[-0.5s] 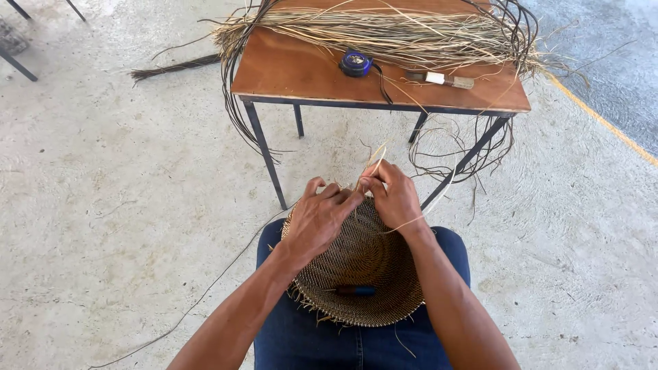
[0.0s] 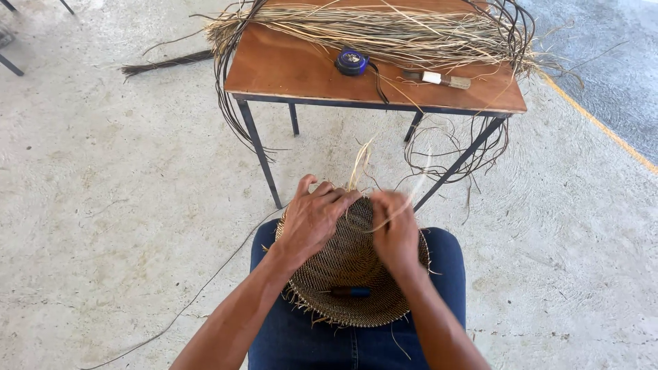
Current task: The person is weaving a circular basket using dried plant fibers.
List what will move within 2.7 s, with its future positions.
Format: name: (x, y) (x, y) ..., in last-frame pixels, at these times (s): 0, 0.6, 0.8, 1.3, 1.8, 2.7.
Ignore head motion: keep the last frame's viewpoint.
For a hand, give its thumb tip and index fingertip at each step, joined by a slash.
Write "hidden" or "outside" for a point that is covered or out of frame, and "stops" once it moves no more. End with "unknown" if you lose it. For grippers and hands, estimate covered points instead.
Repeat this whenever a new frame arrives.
pale weaving fiber strand: (382, 224) (343, 231) (347, 248) (340, 288) (346, 284) (361, 268)
left hand: (342, 205)/(359, 193) (341, 210)/(360, 196) (335, 205)/(357, 196) (336, 207)/(346, 194) (339, 212)/(347, 199) (345, 200)/(356, 185)
right hand: (367, 207)/(368, 196) (339, 258)/(332, 244) (348, 263)/(344, 259) (353, 308)/(355, 276) (396, 223)/(395, 210) (367, 203)/(369, 194)

